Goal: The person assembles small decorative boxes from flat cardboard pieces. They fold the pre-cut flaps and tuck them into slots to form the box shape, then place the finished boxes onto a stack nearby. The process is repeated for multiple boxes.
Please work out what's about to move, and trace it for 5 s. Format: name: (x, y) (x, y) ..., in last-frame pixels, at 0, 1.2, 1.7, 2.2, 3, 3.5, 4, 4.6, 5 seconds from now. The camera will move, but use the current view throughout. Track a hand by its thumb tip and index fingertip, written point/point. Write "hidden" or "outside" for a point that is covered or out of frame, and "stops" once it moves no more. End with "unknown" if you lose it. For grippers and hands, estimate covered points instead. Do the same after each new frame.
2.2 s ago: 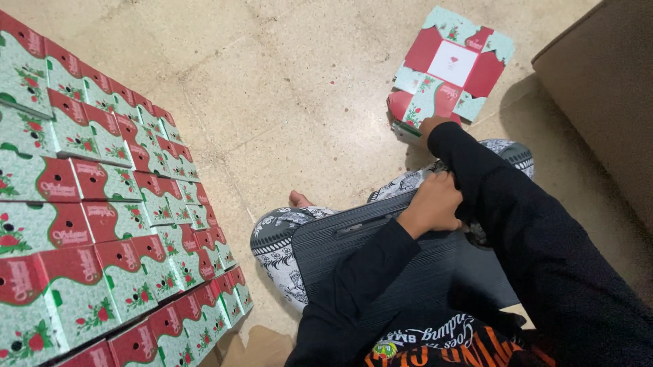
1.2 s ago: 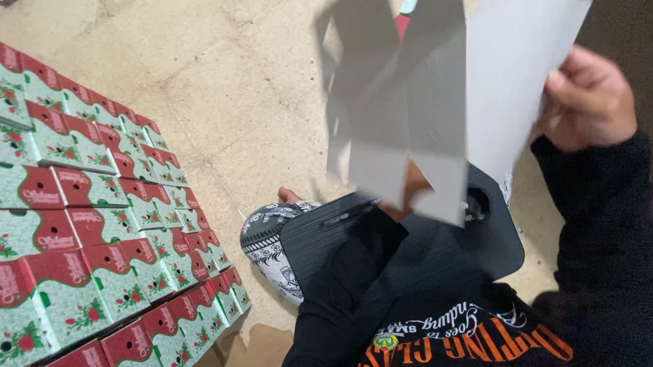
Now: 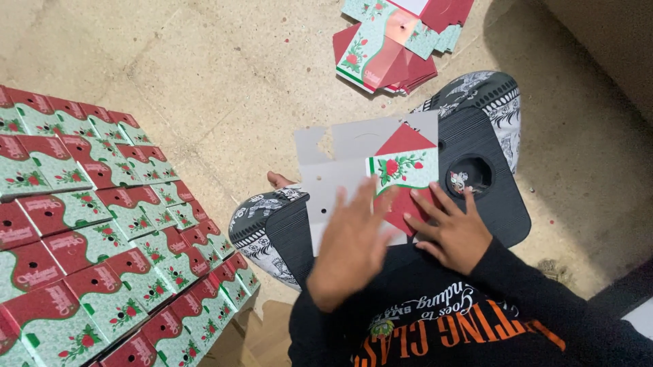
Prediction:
red and mint floral cardboard box blank: (369, 178) (354, 181) stops
left hand: (395, 224)/(398, 185) (405, 187)/(404, 155) (406, 186)/(404, 157) (406, 190)/(407, 163) stops
right hand: (418, 244)/(408, 223) (431, 203)/(420, 193) (433, 198)/(424, 185) (416, 242)/(404, 231) (416, 242)/(403, 232) (425, 227)/(414, 217) (440, 209)/(427, 196) (433, 208)/(420, 193) (421, 238)/(406, 229)

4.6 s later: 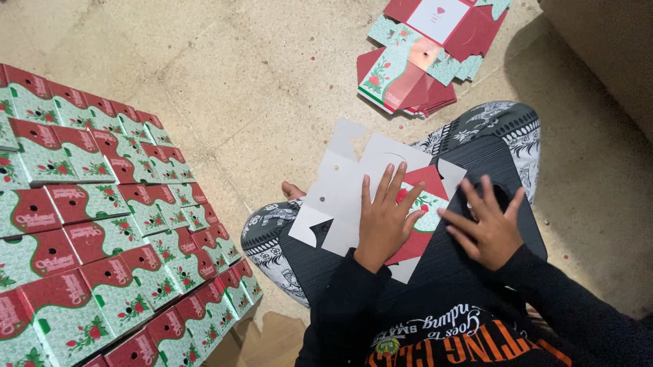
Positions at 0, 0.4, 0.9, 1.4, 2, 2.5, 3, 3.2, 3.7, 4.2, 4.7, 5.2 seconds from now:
red and mint floral cardboard box blank: (373, 199) (373, 200) (374, 200) (373, 210) (368, 225) (388, 221) (381, 224) (382, 223) (368, 225) (377, 213) (374, 211) (381, 215)
left hand: (424, 210)/(425, 184) (424, 210)/(425, 184) (423, 209)/(423, 181) (396, 203)/(389, 173) (387, 227)/(362, 187) (383, 230)/(388, 207) unknown
right hand: (449, 232)/(437, 215) (435, 261)/(421, 250) (448, 258)/(441, 253) (447, 260)/(433, 245) (448, 253)/(439, 229) (459, 268)/(459, 212) (406, 266)/(394, 228) (408, 266)/(395, 231) (403, 266)/(395, 232) (415, 253)/(406, 234) (420, 199)/(419, 188) (418, 247)/(408, 230)

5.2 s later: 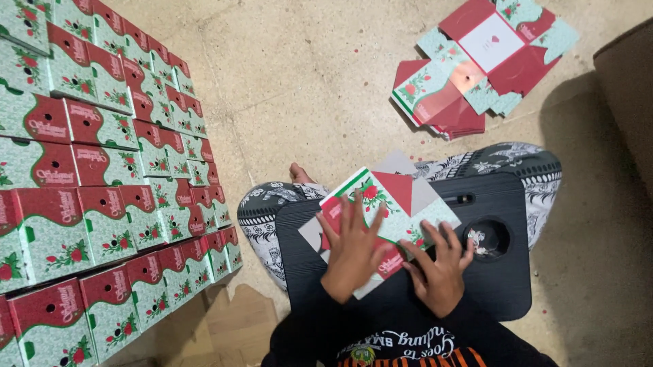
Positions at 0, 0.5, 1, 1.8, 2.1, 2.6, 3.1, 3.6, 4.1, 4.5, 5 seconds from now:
red and mint floral cardboard box blank: (380, 219) (384, 208) (390, 216) (331, 244) (319, 241) (339, 237) (344, 237) (342, 237) (344, 243) (368, 253) (435, 313)
left hand: (394, 243)/(383, 200) (391, 214)/(349, 168) (378, 254)/(360, 243) (264, 274)/(299, 230) (270, 296)/(266, 266) (385, 282)/(376, 242) (401, 290)/(391, 239) (386, 300)/(383, 251) (278, 244)/(249, 225) (299, 280)/(291, 284) outside
right hand: (407, 260)/(401, 241) (386, 263)/(402, 229) (420, 250)/(464, 209) (363, 284)/(361, 243) (369, 276)/(359, 244) (398, 285)/(396, 261) (406, 259)/(413, 256) (412, 225)/(421, 229) (390, 296)/(393, 296) (396, 301)/(396, 300) (417, 308)/(419, 307)

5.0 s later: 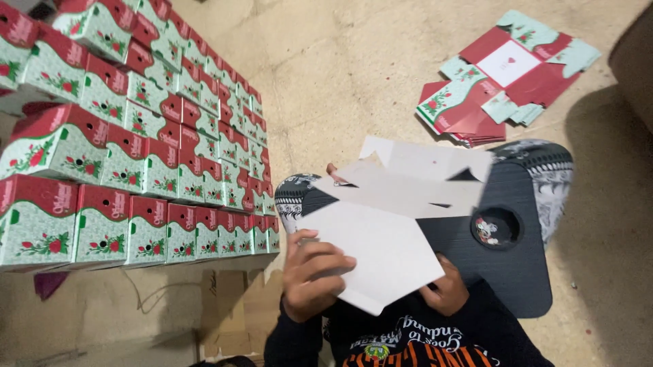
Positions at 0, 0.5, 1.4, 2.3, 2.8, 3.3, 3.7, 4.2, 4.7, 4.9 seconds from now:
red and mint floral cardboard box blank: (393, 209) (391, 230) (401, 213) (409, 217) (427, 231) (430, 235) (416, 255) (409, 243) (405, 241) (403, 240)
left hand: (343, 274)/(342, 280) (381, 326)/(375, 308) (405, 283)/(403, 256) (402, 287)/(401, 257) (396, 303)/(407, 264) (400, 316)/(412, 279) (435, 316)/(418, 266) (423, 296)/(404, 256) (420, 294)/(401, 256) (415, 288)/(398, 253)
right hand: (418, 276)/(420, 277) (421, 290)/(422, 276) (406, 291)/(405, 263) (452, 301)/(452, 274) (415, 307)/(410, 270) (423, 304)/(430, 260) (424, 334)/(415, 301) (446, 343)/(441, 307) (450, 342)/(448, 310) (460, 335)/(463, 304)

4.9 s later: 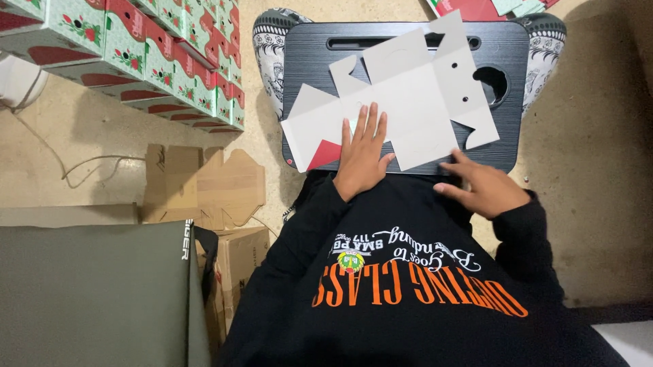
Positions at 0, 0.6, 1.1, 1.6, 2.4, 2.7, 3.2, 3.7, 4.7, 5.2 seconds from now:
red and mint floral cardboard box blank: (393, 100) (390, 98) (389, 98) (388, 95) (370, 102) (358, 105) (345, 102) (343, 93) (354, 85) (402, 76)
left hand: (393, 155)/(385, 114) (384, 148)/(381, 113) (392, 143)/(374, 102) (386, 137)/(396, 110) (385, 136)/(379, 123) (372, 144)/(394, 126) (377, 153)/(409, 139) (410, 156)/(408, 116) (408, 151)/(384, 151) (386, 139)/(392, 115)
right hand: (435, 187)/(440, 165) (447, 180)/(444, 148) (416, 151)/(427, 109) (395, 164)/(395, 129) (452, 177)/(448, 150) (423, 166)/(422, 130) (429, 162)/(433, 129) (415, 182)/(413, 162) (440, 125)/(446, 125) (407, 157)/(411, 148)

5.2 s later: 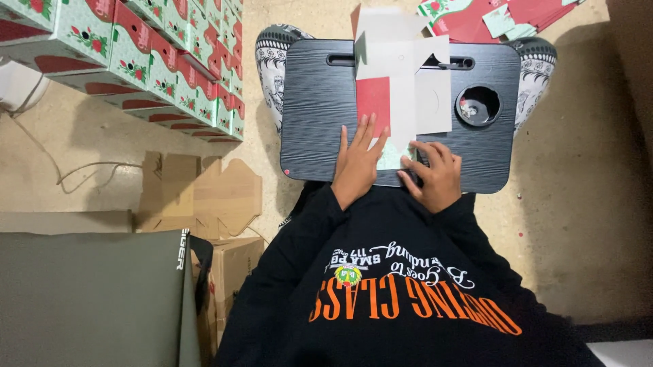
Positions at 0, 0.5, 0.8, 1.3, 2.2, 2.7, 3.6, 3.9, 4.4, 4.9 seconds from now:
red and mint floral cardboard box blank: (398, 92) (401, 96) (405, 97) (407, 90) (391, 102) (383, 109) (391, 133) (385, 138) stops
left hand: (382, 152)/(388, 129) (389, 157)/(378, 123) (375, 162)/(371, 124) (351, 166)/(374, 135) (384, 164)/(392, 141) (379, 163)/(380, 134) (381, 174)/(408, 152) (370, 183)/(395, 157) (362, 187)/(389, 161) (359, 187)/(386, 160)
right hand: (402, 170)/(406, 162) (403, 188)/(401, 182) (434, 164)/(435, 156) (380, 170)/(369, 152) (387, 146)/(394, 121) (389, 200)/(395, 182) (395, 179)/(412, 143) (419, 220)/(420, 186) (406, 201)/(401, 167) (422, 182)/(432, 144)

